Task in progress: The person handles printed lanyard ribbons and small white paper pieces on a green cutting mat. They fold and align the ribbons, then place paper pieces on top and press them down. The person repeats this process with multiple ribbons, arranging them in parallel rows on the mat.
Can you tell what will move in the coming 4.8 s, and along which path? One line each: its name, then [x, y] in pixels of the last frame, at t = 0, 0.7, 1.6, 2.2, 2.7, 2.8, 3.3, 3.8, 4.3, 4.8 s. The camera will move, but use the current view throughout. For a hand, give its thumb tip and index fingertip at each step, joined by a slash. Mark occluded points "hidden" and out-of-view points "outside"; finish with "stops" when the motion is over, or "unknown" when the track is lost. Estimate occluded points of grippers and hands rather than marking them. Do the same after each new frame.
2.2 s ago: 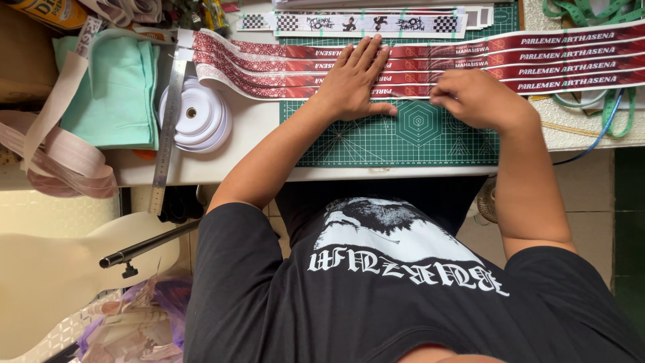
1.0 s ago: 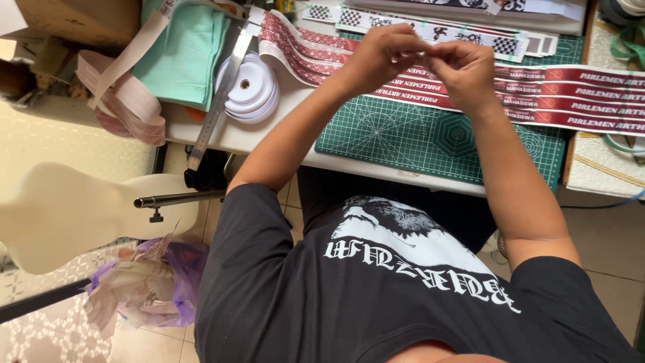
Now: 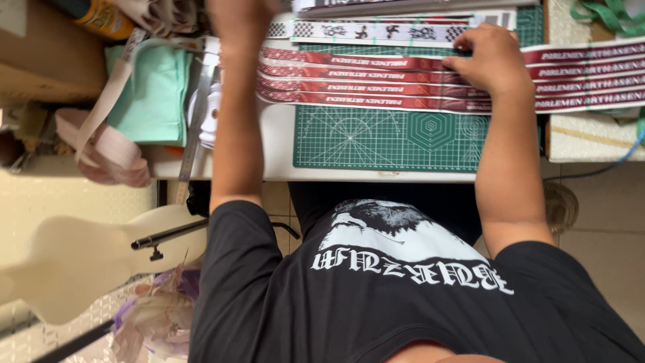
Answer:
red printed lanyard ribbons on paper backing: [435, 83] [433, 82] [413, 86] stops
right hand: [446, 60]/[459, 48] [438, 58]/[441, 57] [411, 64]/[419, 66] [423, 58]/[426, 62] [416, 59]/[423, 65] [416, 59]/[423, 64] [415, 61]/[422, 65] [414, 64]/[420, 55] [409, 60]/[411, 44] [408, 56]/[411, 54]

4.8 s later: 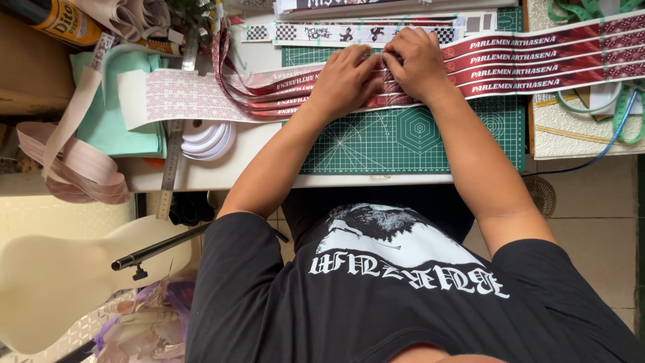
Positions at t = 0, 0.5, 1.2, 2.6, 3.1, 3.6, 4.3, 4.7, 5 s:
red printed lanyard ribbons on paper backing: [388, 85] [389, 85] [393, 80] [387, 79] [387, 79] [385, 75] [399, 69] [393, 73] [388, 80]
small white paper piece: hidden hidden [388, 58] [396, 36] hidden hidden hidden hidden hidden
left hand: [380, 84]/[376, 57] [394, 111]/[378, 62] [383, 89]/[376, 53] [375, 60]/[385, 40] unknown
right hand: [384, 57]/[388, 54] [385, 57]/[387, 54] [395, 61]/[396, 60] [390, 42]/[390, 30] [396, 36]/[393, 20] [423, 52]/[439, 35] [419, 34]/[429, 31] [415, 38]/[418, 34] [416, 46]/[416, 38]

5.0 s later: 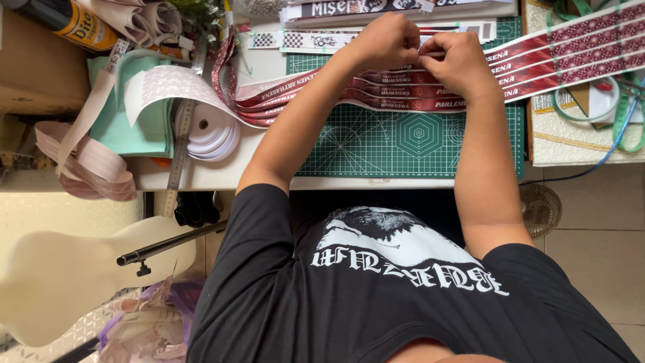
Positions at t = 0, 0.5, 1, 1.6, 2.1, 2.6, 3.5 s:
left hand: [414, 54]/[410, 49] [406, 53]/[413, 53] [401, 54]/[400, 49] [400, 58]/[403, 57] [403, 57]/[409, 50] [401, 54]/[408, 31] [408, 104]/[396, 59]
right hand: [422, 57]/[421, 50] [416, 60]/[422, 56] [416, 61]/[420, 57] [417, 64]/[418, 61] [412, 61]/[419, 58] [405, 60]/[410, 48] [409, 59]/[405, 54]

